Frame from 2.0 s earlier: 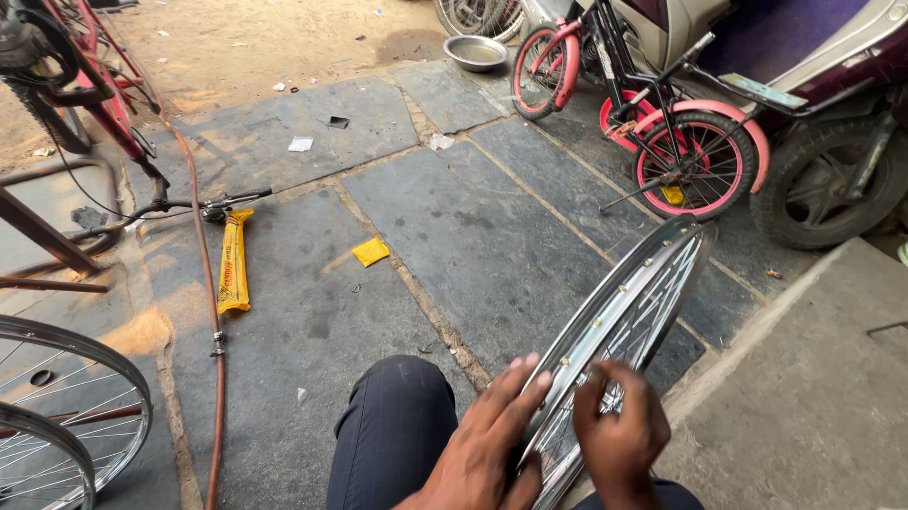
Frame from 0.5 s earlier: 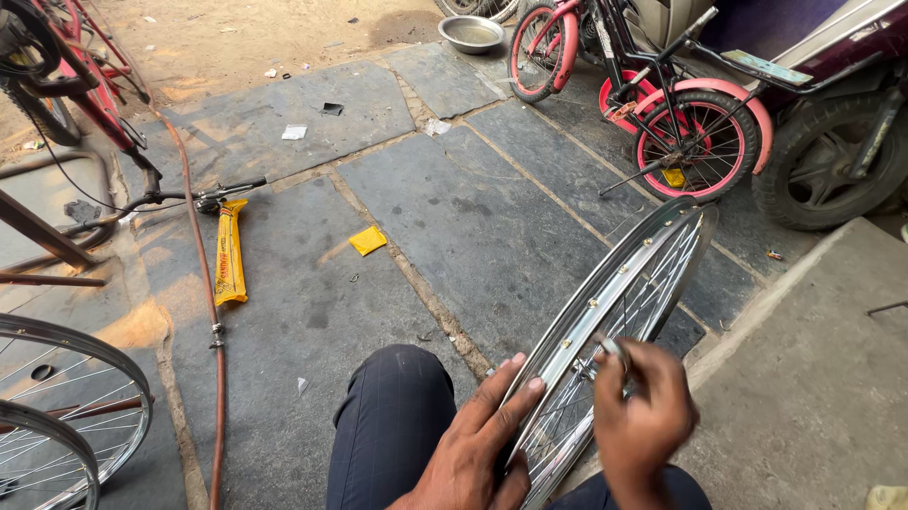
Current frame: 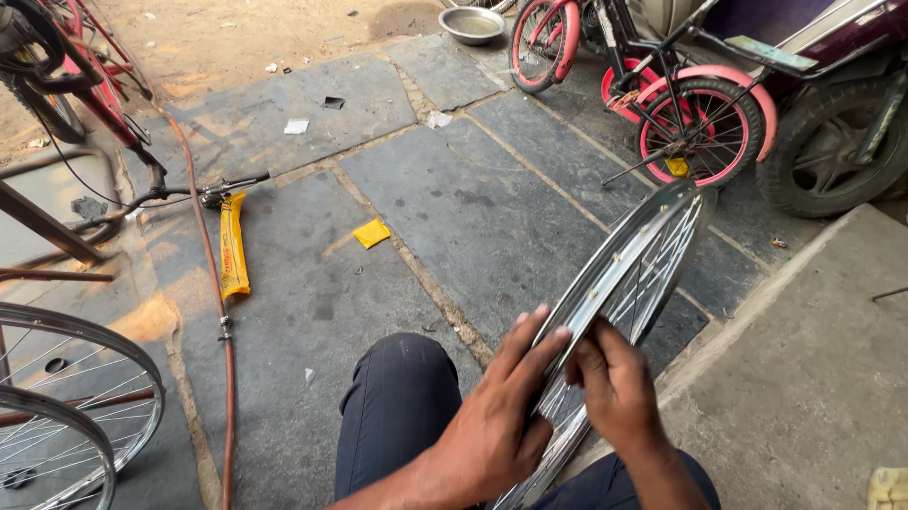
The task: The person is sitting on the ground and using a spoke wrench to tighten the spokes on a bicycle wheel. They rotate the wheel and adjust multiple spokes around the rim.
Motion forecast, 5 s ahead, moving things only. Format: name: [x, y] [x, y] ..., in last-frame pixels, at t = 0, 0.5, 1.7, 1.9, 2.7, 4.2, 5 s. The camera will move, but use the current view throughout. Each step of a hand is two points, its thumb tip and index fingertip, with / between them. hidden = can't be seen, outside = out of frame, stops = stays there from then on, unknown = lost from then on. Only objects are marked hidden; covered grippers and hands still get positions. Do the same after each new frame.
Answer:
left hand: [527, 423]/[556, 335] [524, 421]/[554, 329] [527, 409]/[560, 318] [525, 407]/[554, 312] [526, 418]/[550, 339] [528, 412]/[555, 326] [528, 410]/[554, 322]
right hand: [575, 346]/[564, 341] [562, 333]/[580, 323] [563, 328]/[582, 331] [562, 346]/[559, 327] [577, 337]/[586, 316] [558, 354]/[568, 339] [568, 330]/[580, 322]

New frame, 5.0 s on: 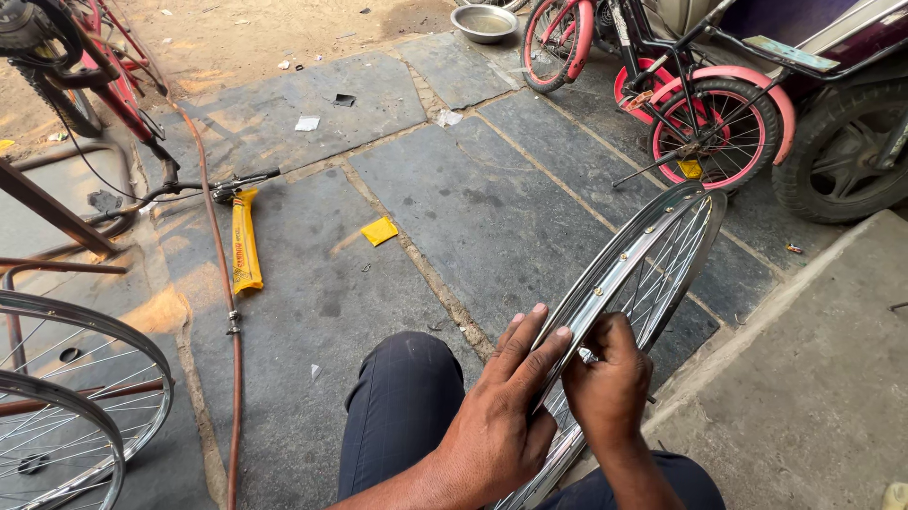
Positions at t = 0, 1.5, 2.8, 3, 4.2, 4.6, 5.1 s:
small metal spoke wrench: [586, 354] hidden [596, 361] [599, 359] [614, 345] [605, 349] [595, 353]
left hand: [533, 416]/[562, 329] [526, 438]/[549, 353] [533, 427]/[556, 339] [527, 453]/[548, 375] [524, 438]/[545, 358] [534, 440]/[564, 359] [530, 420]/[575, 335]
right hand: [575, 336]/[587, 328] [586, 347]/[599, 342] [578, 339]/[590, 338] [596, 367]/[605, 356] [615, 344]/[631, 339] [580, 352]/[561, 350] [568, 337]/[564, 309]

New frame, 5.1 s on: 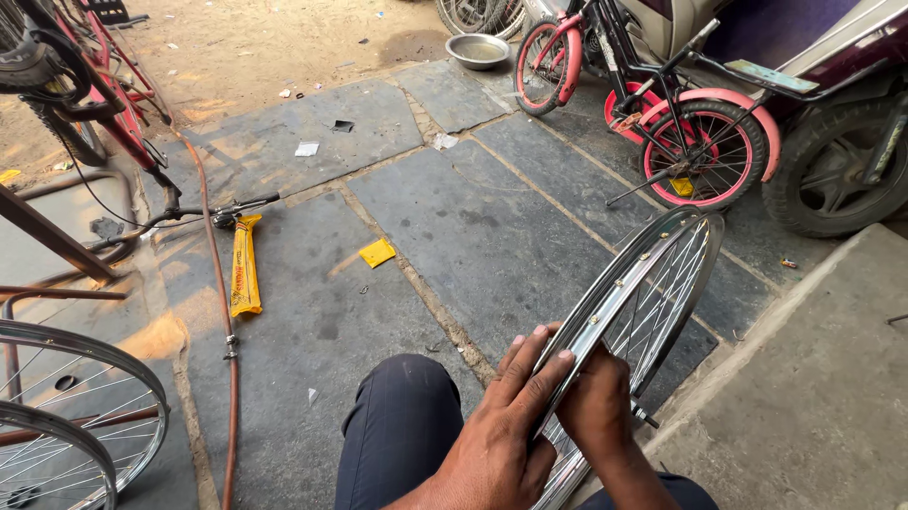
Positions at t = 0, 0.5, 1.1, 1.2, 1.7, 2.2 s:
left hand: [526, 442]/[567, 354] [526, 439]/[565, 348] [525, 431]/[555, 344] [525, 436]/[553, 352] [524, 458]/[552, 372] [528, 435]/[554, 344]
right hand: [563, 355]/[559, 327] [563, 363]/[576, 339] [558, 371]/[566, 349] [554, 377]/[564, 361] [572, 377]/[546, 377] [558, 356]/[580, 359]

